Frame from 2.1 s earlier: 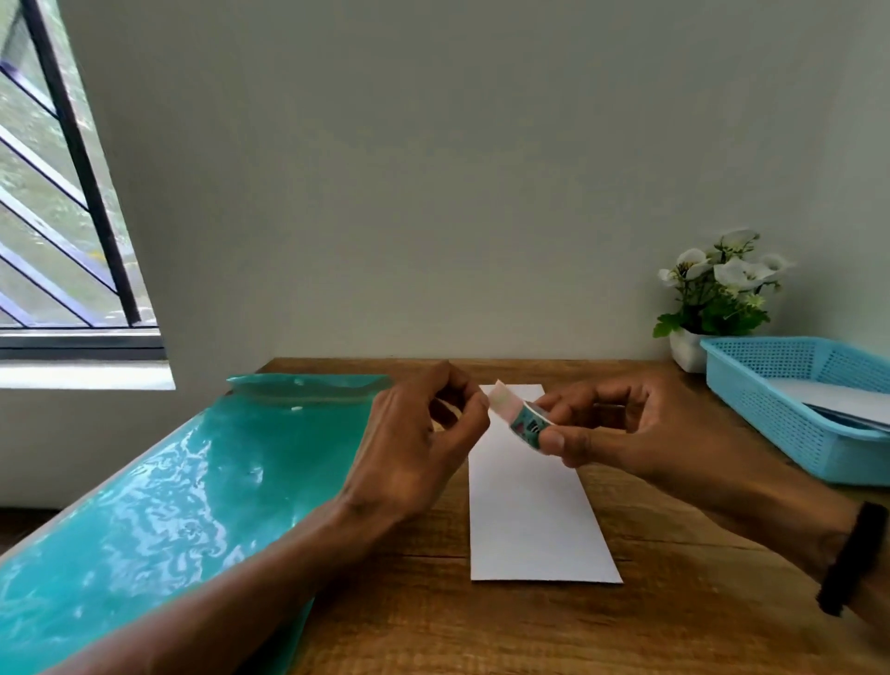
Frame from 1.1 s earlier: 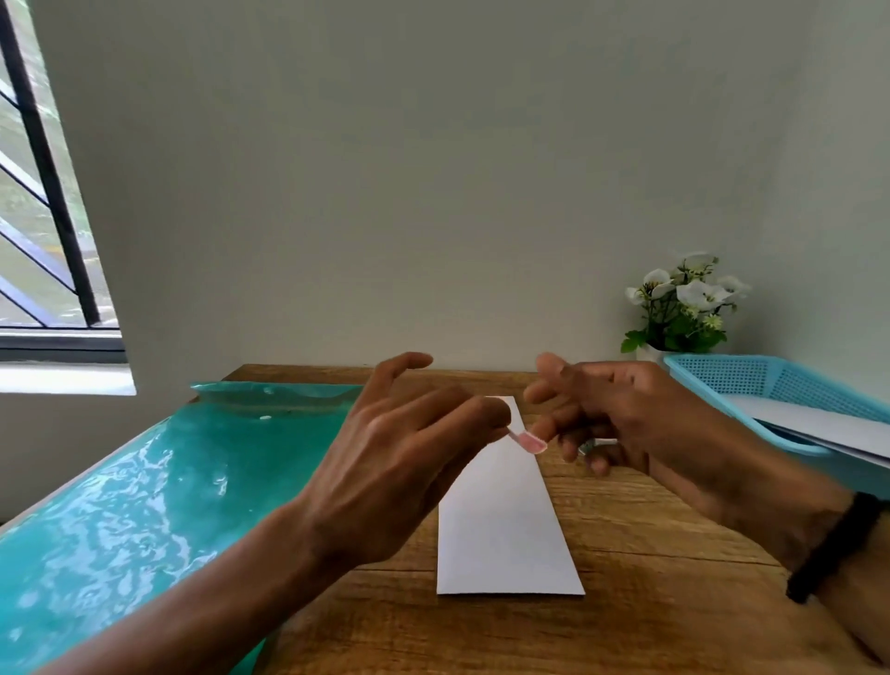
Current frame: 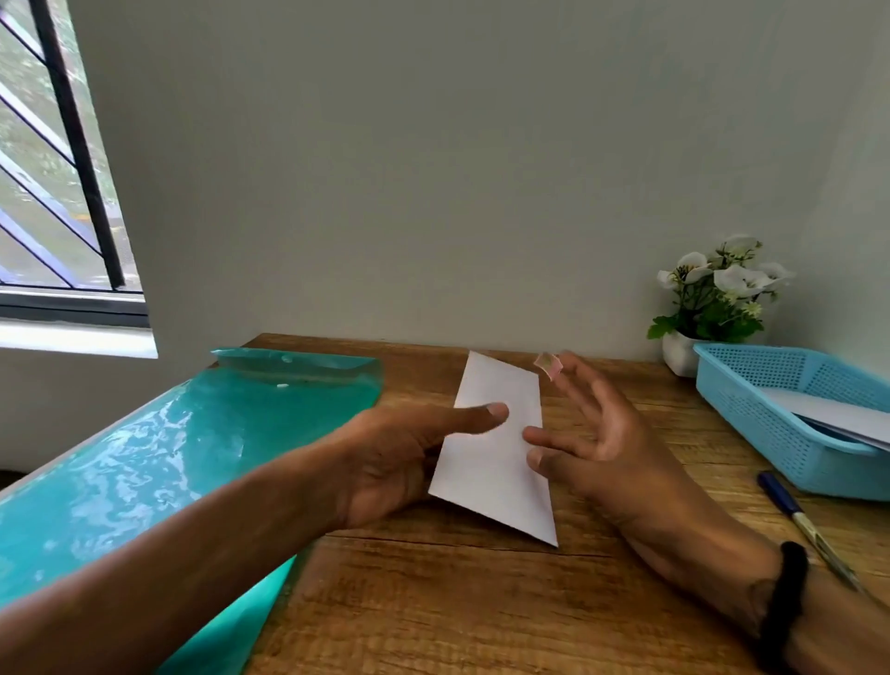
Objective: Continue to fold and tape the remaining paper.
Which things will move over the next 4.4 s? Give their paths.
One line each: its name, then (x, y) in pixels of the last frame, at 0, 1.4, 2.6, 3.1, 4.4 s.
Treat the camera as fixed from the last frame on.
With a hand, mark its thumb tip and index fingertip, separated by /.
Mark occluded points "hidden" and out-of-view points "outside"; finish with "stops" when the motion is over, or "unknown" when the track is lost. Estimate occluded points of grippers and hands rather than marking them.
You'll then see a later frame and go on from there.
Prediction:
white paper envelope: (496, 445) (478, 309) (484, 311) stops
small pink sticker: (548, 365) (527, 433) (527, 437) (530, 440) (518, 441)
left hand: (505, 426)/(483, 420) (490, 423)/(483, 384) (493, 425)/(487, 400) (498, 428)/(486, 399) (512, 433)/(467, 391)
right hand: (521, 448)/(557, 341) (529, 426)/(558, 409) (529, 433)/(557, 417) stops

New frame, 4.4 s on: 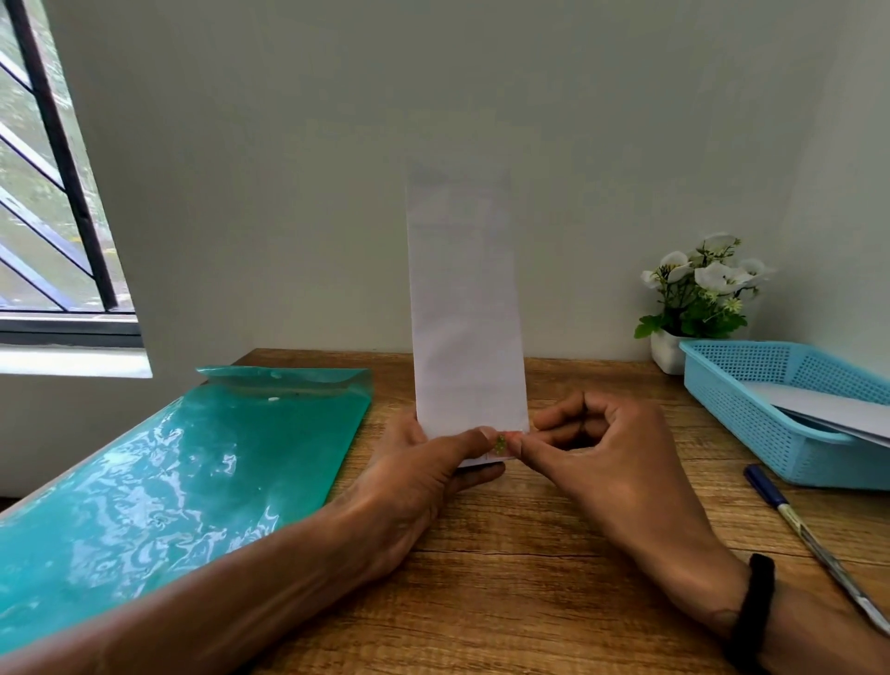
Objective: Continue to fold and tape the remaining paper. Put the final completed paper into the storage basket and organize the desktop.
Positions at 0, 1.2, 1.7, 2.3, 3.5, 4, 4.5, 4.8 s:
white paper envelope: (466, 312) (448, 298) (426, 366) (480, 285) outside outside outside outside
small pink sticker: (505, 444) (507, 427) (511, 451) (505, 419) (857, 218) outside hidden hidden
left hand: (498, 436)/(455, 396) (497, 447)/(466, 399) (432, 359)/(424, 344) (475, 263)/(469, 247) outside outside outside outside
right hand: (508, 438)/(536, 421) (529, 441)/(534, 401) (527, 447)/(526, 418) (514, 170)/(502, 99) outside outside outside outside

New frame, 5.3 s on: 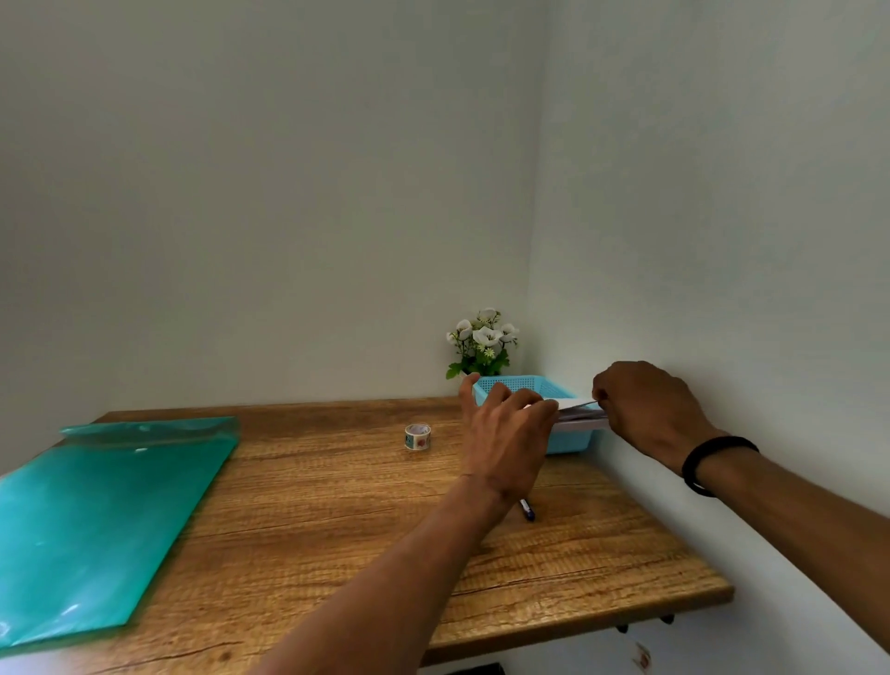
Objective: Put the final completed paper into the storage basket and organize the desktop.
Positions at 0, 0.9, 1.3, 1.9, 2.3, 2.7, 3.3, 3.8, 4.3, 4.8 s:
white paper envelope: (570, 405) (572, 401) (559, 409) (546, 407) stops
small roll of stickers: (417, 437) (417, 437) (417, 437) (420, 435) (421, 433) (425, 429) (430, 411) (433, 397) stops
blue-capped pen: (524, 505) (524, 505) (524, 505) (516, 478) (487, 460) (466, 433) (452, 406) (455, 396) (452, 393) (456, 402)
left hand: (551, 426)/(551, 407) (556, 411)/(557, 392) (555, 428)/(550, 404) (427, 427)/(408, 410) (429, 438)/(398, 400) (434, 434)/(407, 396) (439, 409)/(416, 396) (436, 399)/(421, 388) (425, 404)/(413, 384) (423, 445)/(422, 421)
right hand: (613, 400)/(604, 399) (605, 416)/(588, 391) (578, 434)/(568, 394) (499, 503)/(516, 489) (485, 474)/(487, 471) (465, 447)/(464, 437) (457, 414)/(449, 409) (453, 406)/(447, 401) (449, 405)/(448, 407) (433, 418)/(428, 413)

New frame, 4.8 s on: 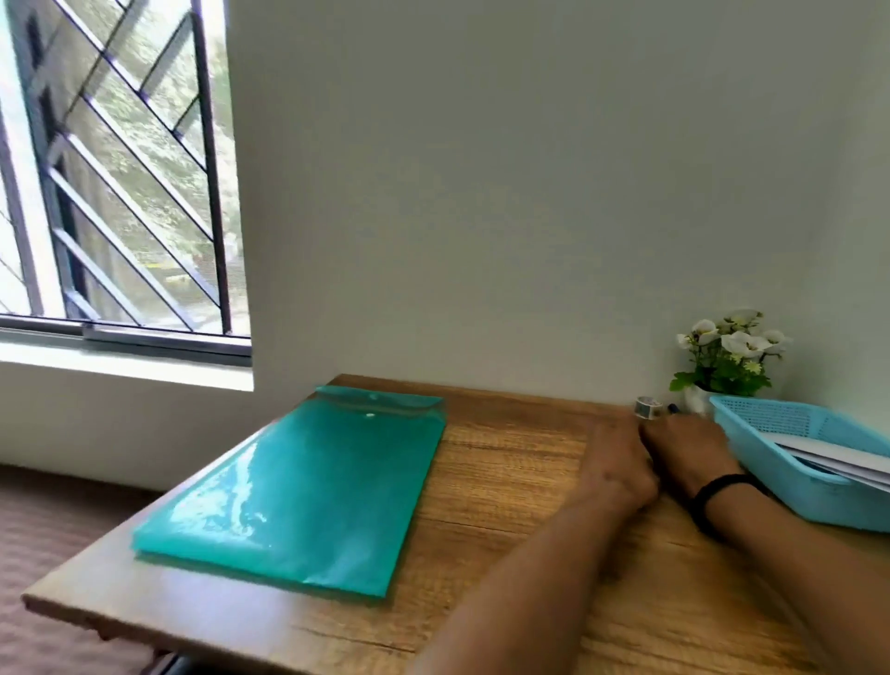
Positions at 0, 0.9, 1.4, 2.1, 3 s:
green plastic folder: (323, 480) (337, 498) (338, 506) (336, 507) (323, 473)
left hand: (643, 469)/(639, 439) (351, 423)/(344, 439) (353, 423)/(344, 426) (350, 424)/(346, 425) (322, 498)/(322, 464)
right hand: (650, 437)/(640, 429) (377, 411)/(381, 382) (369, 418)/(365, 418) (362, 426)/(363, 426) (307, 528)/(342, 490)

